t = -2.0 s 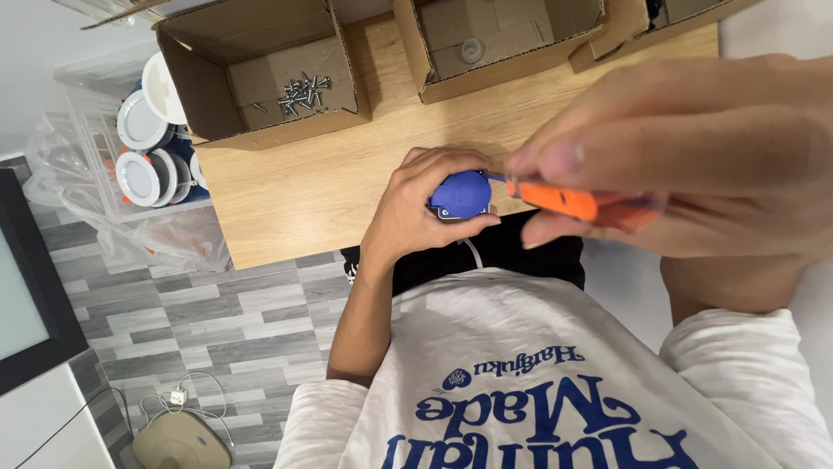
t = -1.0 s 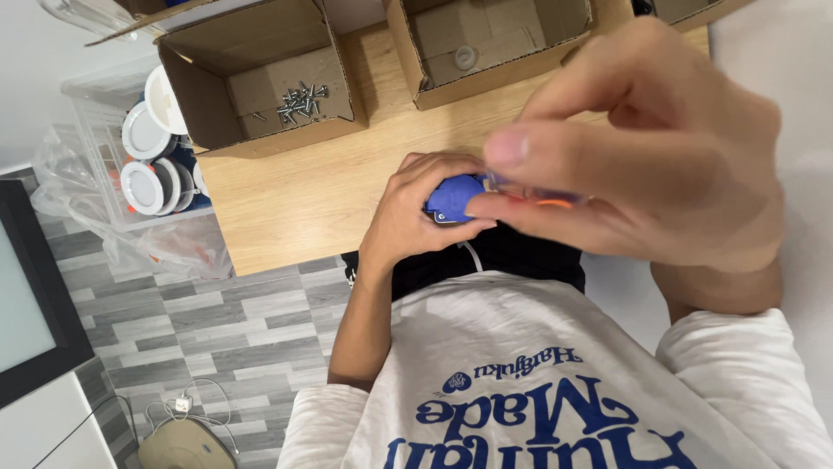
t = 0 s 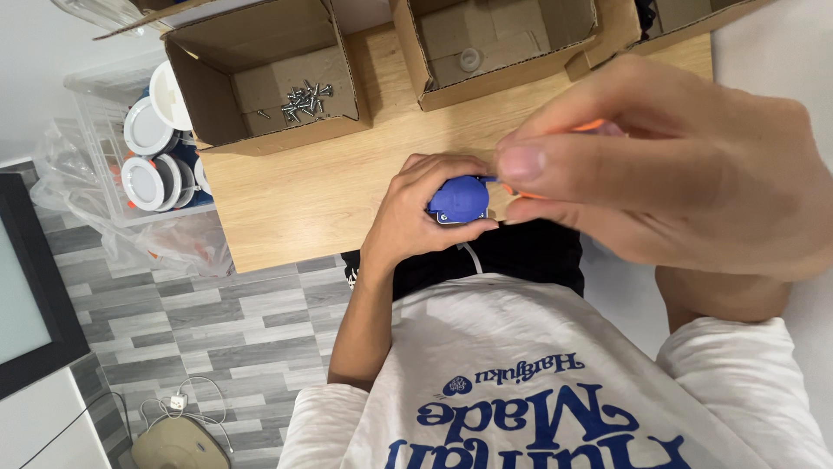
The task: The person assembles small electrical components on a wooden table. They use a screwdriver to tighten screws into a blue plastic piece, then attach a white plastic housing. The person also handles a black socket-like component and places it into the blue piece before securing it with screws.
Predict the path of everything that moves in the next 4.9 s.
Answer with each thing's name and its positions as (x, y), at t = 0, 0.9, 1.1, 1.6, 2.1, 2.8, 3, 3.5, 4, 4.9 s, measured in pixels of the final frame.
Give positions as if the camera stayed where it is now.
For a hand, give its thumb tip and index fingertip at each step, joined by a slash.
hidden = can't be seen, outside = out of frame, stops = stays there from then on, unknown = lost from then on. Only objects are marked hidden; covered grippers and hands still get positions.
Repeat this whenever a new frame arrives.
orange-handled screwdriver: (527, 182) (537, 192) (526, 175) (541, 166) (521, 195) (511, 205) (502, 191) (496, 175) (624, 137) (549, 132)
assembled white socket box with blue lid: (458, 201) (460, 199) (459, 199) (460, 199) (458, 200) (459, 199) (457, 199) (458, 200) (460, 200) (439, 203)
left hand: (501, 233)/(486, 181) (500, 234)/(485, 181) (502, 233)/(486, 180) (502, 234)/(487, 180) (500, 233)/(483, 180) (503, 222)/(469, 180) (504, 219)/(464, 180) (503, 220)/(463, 180) (505, 219)/(465, 179) (475, 252)/(430, 169)
right hand: (506, 188)/(515, 176) (560, 190)/(524, 174) (486, 199)/(515, 132) (511, 194)/(505, 91) (479, 229)/(517, 120) (454, 147)/(557, 186) (447, 139)/(533, 176) (451, 162)/(489, 162) (570, 143)/(593, 127) (489, 156)/(496, 140)

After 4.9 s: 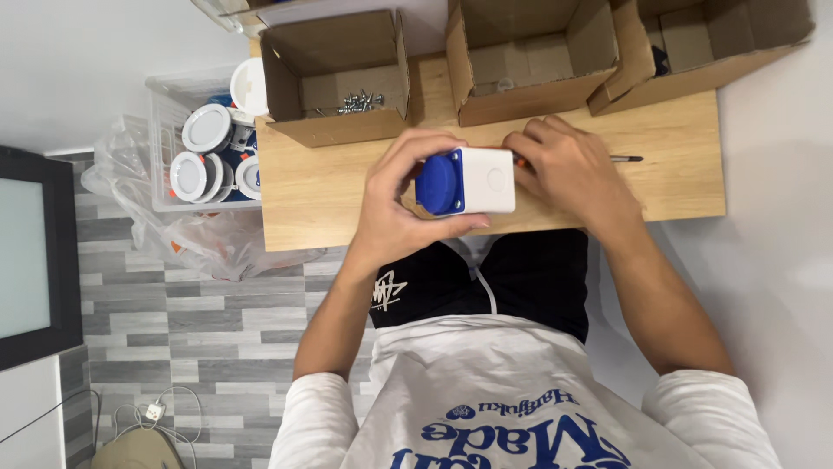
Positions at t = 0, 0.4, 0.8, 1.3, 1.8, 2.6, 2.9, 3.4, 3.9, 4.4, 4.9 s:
orange-handled screwdriver: (566, 159) (519, 151) stops
assembled white socket box with blue lid: (469, 181) (540, 86) outside outside outside outside outside outside outside outside outside
left hand: (494, 230)/(465, 150) (529, 140)/(530, 113) (559, 87)/outside (533, 102)/outside outside outside (538, 14)/outside outside outside outside outside
right hand: (510, 177)/(518, 163) (476, 142)/(473, 91) (740, 36)/outside (544, 39)/outside (523, 47)/outside outside outside (554, 7)/outside (595, 35)/outside (549, 49)/outside (540, 33)/outside

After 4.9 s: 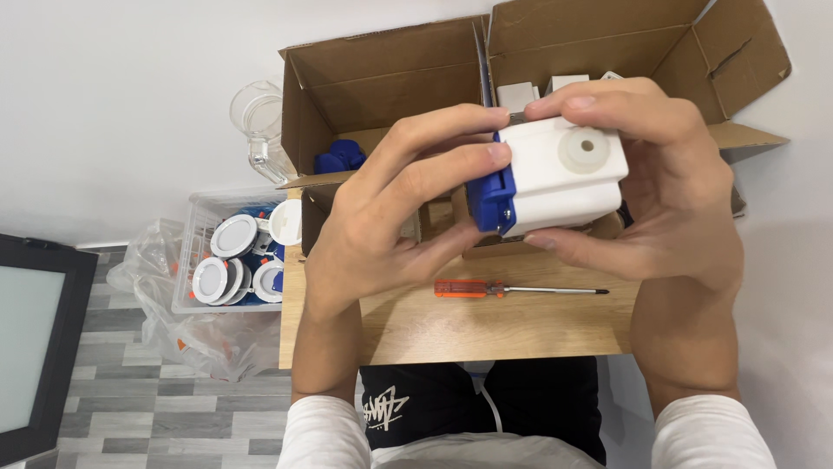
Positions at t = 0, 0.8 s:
assembled white socket box with blue lid: (547, 176) (523, 177)
left hand: (500, 209)/(499, 161) (519, 260)/(483, 118)
right hand: (530, 244)/(586, 119) (513, 221)/(559, 175)

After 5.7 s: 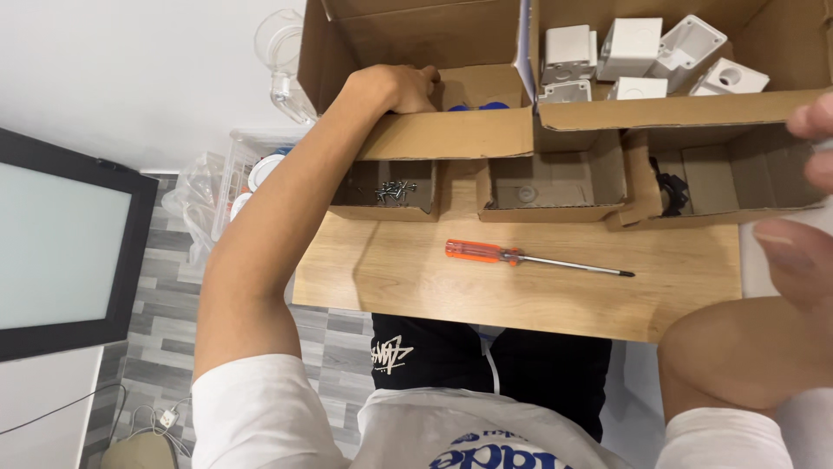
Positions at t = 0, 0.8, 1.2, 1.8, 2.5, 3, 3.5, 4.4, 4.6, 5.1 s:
blue socket piece with black core: hidden (476, 101) (458, 49) (469, 279) (492, 309) (492, 307) (493, 305) (495, 305) (498, 303) (501, 301)
black rubber gasket: hidden hidden hidden hidden hidden hidden (733, 187) (539, 294) (519, 302) (502, 301)
left hand: (446, 128)/(439, 86) (466, 124)/(479, 114) (469, 77)/(479, 46) (480, 321)/(461, 284) (498, 332)/(481, 337) (498, 330)/(481, 334) (503, 331)/(481, 332) (502, 337)/(475, 307) (497, 332)/(488, 316) (487, 317)/(491, 316)

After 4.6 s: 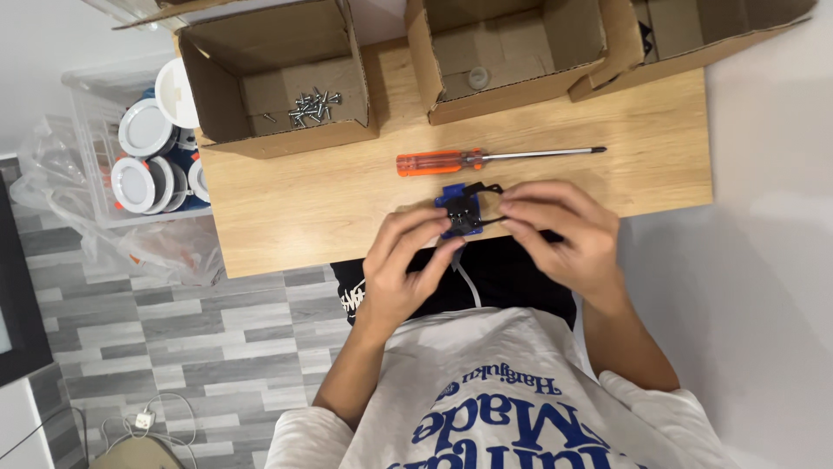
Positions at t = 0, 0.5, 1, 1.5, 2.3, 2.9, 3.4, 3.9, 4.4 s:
black rubber gasket: (483, 205) (463, 209) (463, 211) (460, 211) (460, 209) (459, 213) (456, 213) (465, 217) (468, 217)
left hand: (465, 245)/(452, 230) (450, 231)/(455, 229) (448, 231)/(453, 229) (447, 232)/(452, 229) (446, 233)/(453, 233) (440, 240)/(448, 245) (457, 248)/(448, 244) (467, 246)/(446, 221) (453, 228)/(455, 205)
right hand: (500, 219)/(501, 211) (487, 226)/(483, 223) (485, 229)/(481, 225) (482, 229)/(478, 225) (485, 229)/(478, 227) (489, 228)/(477, 233) (489, 232)/(479, 230) (490, 206)/(474, 197) (490, 212)/(486, 203)

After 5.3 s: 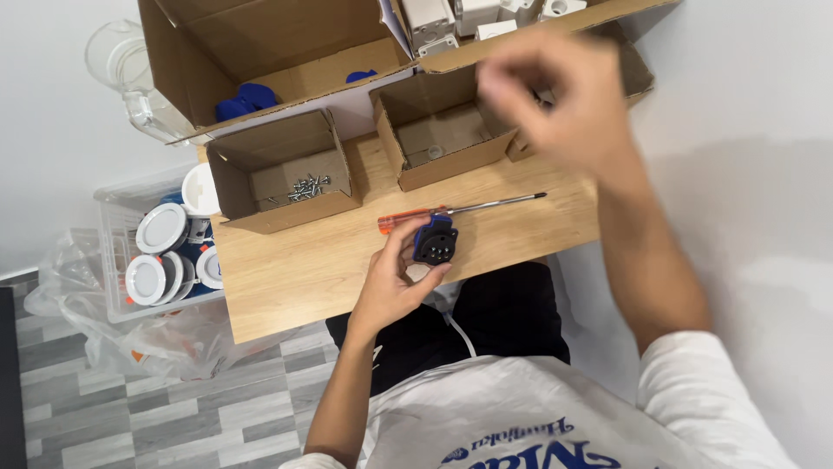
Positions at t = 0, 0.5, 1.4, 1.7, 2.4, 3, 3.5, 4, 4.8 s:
blue socket piece with black core: (436, 241) (428, 247) (424, 248) (415, 244) (395, 260) (432, 259) (487, 257) (470, 251) (456, 253)
black rubber gasket: (437, 242) (430, 247) (426, 248) (418, 245) (396, 260) (433, 263) hidden hidden hidden
white plastic housing: (476, 13) (480, 9) (475, 2) (477, 58) (459, 254) (462, 248) (449, 250) (452, 258) (447, 260)
left hand: (450, 274)/(432, 227) (450, 278)/(416, 240) (451, 279)/(414, 236) (444, 269)/(414, 218) (398, 286)/(376, 242) (447, 289)/(410, 246) (470, 280)/(445, 239) (467, 283)/(439, 239) (464, 285)/(430, 236)
right hand: (490, 84)/(489, 84) (448, 17)/(487, 3) outside (512, 59)/(510, 21) (478, 259)/(468, 236) (489, 253)/(479, 230) (509, 268)/(493, 237) (483, 283)/(481, 250) (468, 278)/(461, 259)

